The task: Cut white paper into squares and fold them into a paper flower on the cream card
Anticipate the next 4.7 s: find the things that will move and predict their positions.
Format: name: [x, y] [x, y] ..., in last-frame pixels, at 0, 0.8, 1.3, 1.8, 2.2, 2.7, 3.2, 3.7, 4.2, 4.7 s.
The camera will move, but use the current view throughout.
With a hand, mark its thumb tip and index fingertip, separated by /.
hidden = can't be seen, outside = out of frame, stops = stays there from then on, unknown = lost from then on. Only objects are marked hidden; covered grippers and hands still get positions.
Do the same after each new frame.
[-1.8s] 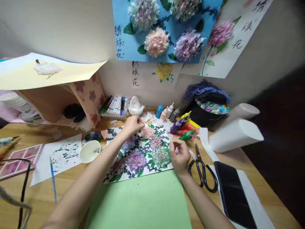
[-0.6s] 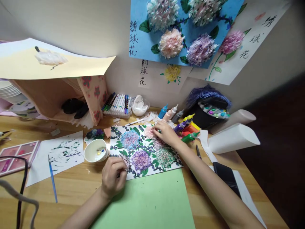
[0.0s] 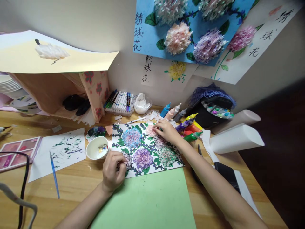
hydrangea picture board with paper flowers: [146, 148] [146, 148] [145, 151] [145, 155] [145, 155] [145, 155] [145, 155] [144, 153] [127, 148] [129, 148]
white paper cup with beads: [98, 149] [98, 149] [98, 149] [95, 150] [90, 157] [126, 186] [181, 177] [186, 176] [184, 163] [176, 144]
left hand: [121, 160]/[126, 162] [121, 169]/[125, 170] [92, 178]/[84, 168] [103, 156]/[83, 140] [98, 160]/[80, 144] [129, 201]/[114, 167] [109, 142]/[110, 146] [113, 145]/[113, 141] [101, 128]/[102, 127] [29, 161]/[45, 150]
right hand: [154, 129]/[153, 130] [182, 150]/[182, 150] [190, 171]/[186, 165] [145, 169]/[144, 166] [91, 154]/[92, 154] [128, 201]/[131, 169] [171, 189]/[179, 164] [174, 189]/[184, 163] [175, 168]/[184, 152] [168, 152]/[182, 143]

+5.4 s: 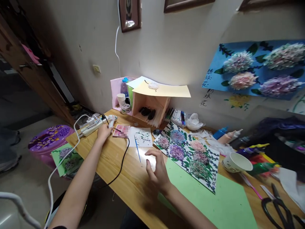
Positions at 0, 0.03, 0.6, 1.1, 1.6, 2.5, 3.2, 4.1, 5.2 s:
white hot glue gun with black cord: [111, 121] [112, 120] [192, 154] [254, 168] [237, 153] [231, 160] [227, 160] [236, 159] [236, 159]
left hand: [114, 127]/[111, 129] [115, 127]/[112, 129] [186, 178]/[185, 171] [200, 159]/[199, 165] [191, 164]/[190, 169] stops
right hand: [150, 162]/[148, 155] [150, 162]/[148, 155] [181, 169]/[176, 160] [242, 179]/[252, 171] [228, 160]/[224, 160] [227, 165]/[228, 176] [225, 164]/[230, 177] [232, 165]/[229, 174] [233, 164]/[231, 175]

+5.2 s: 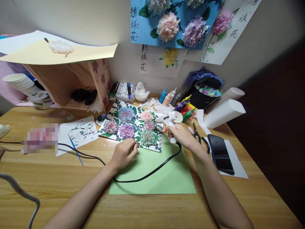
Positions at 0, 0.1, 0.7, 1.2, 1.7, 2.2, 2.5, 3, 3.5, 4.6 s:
white hot glue gun with black cord: [169, 121] [171, 119] [170, 125] [166, 137] [164, 136] [171, 136] [168, 141] [168, 141] [172, 140] [169, 142]
right hand: [167, 127]/[167, 136] [167, 127]/[170, 138] [166, 132]/[169, 145] [164, 144]/[166, 154] [163, 142]/[169, 153] [167, 146]/[173, 158] [166, 149]/[169, 160] [166, 149]/[171, 161] [168, 150]/[173, 162] [165, 150]/[162, 154]

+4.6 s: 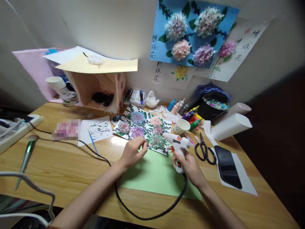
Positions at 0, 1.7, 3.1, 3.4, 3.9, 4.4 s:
white hot glue gun with black cord: [178, 144] hidden [54, 113] [56, 113] [56, 113] [53, 114]
left hand: [147, 144]/[148, 149] [12, 137]/[25, 137] [34, 122]/[30, 119] [33, 125]/[30, 119] [34, 128]/[34, 124] [36, 126]/[32, 123]

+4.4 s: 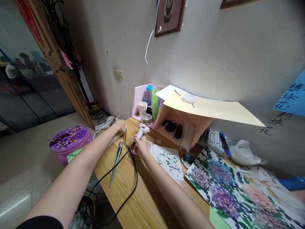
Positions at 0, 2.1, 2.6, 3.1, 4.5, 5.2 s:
white hot glue gun with black cord: [142, 130] [137, 97] [141, 112] [134, 120] [131, 121] [131, 121]
left hand: [124, 131]/[122, 128] [125, 160]/[123, 156] [135, 144]/[130, 132] [132, 143]/[131, 135] [185, 148]/[181, 150] outside
right hand: [134, 137]/[138, 134] [137, 107]/[137, 104] [136, 122]/[136, 118] [133, 127]/[132, 124] outside outside

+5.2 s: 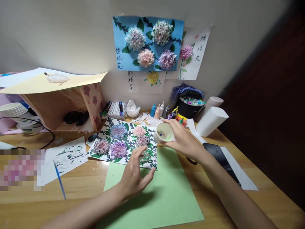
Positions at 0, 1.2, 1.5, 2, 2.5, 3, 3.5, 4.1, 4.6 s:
white paper cup with beads: [164, 134] [140, 166] [138, 161] [143, 164] [143, 163] [144, 165] [143, 164] [139, 159] [142, 165]
left hand: [152, 167]/[149, 148] [141, 169]/[141, 153] [141, 166]/[138, 149] [141, 168]/[139, 151] [143, 168]/[140, 151] [143, 170]/[140, 151] [143, 169]/[140, 151] [140, 164]/[136, 148] [140, 166]/[140, 152]
right hand: [162, 140]/[160, 121] [144, 166]/[141, 177] [140, 163]/[140, 171] [149, 134]/[147, 134] [147, 137]/[144, 137] [149, 137]/[148, 138] [149, 137]/[146, 139] [144, 156]/[144, 162] [147, 162]/[144, 172]

